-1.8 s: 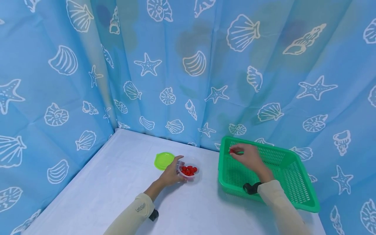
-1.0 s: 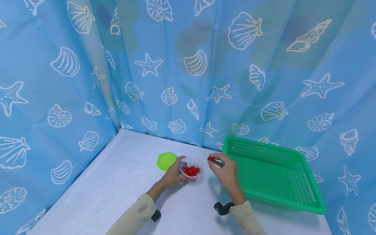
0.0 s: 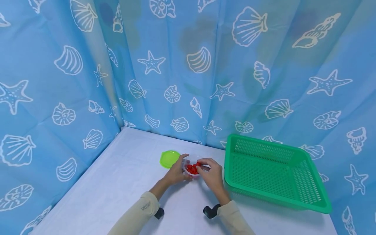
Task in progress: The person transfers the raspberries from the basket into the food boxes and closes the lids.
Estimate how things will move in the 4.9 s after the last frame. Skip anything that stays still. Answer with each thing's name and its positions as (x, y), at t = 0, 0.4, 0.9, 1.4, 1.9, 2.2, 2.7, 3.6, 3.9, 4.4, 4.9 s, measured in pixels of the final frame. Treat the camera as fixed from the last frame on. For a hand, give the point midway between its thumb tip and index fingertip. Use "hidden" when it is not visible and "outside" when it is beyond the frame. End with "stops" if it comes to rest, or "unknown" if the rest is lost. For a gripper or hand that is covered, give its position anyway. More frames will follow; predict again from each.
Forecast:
left hand: (194, 164) (193, 164) (193, 164) (193, 164) (193, 163) (192, 161) (171, 143) (162, 146) stops
right hand: (199, 161) (197, 163) (196, 163) (197, 163) (198, 160) (196, 152) (189, 145) (184, 147) (184, 148) (185, 145) (183, 145)

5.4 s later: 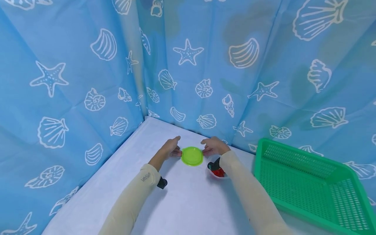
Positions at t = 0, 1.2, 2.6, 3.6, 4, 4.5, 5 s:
round lime-green lid: (192, 156) (191, 146) (213, 148) (219, 164) (218, 164) (219, 168) (220, 168)
left hand: (183, 142) (183, 140) (204, 143) (211, 157) (209, 157) (210, 159) (211, 160)
right hand: (205, 143) (203, 136) (227, 146) (234, 161) (234, 163) (235, 169) (237, 171)

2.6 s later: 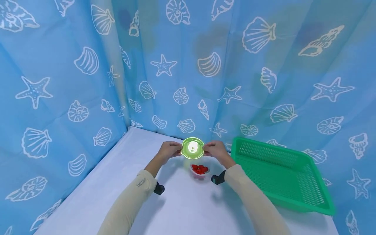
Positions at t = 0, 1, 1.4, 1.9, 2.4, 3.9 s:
round lime-green lid: (193, 148) (199, 162) (198, 162) (199, 166) stops
left hand: (185, 145) (192, 158) (191, 158) (192, 159) stops
right hand: (206, 146) (213, 159) (213, 160) (214, 165) (216, 167) (213, 165)

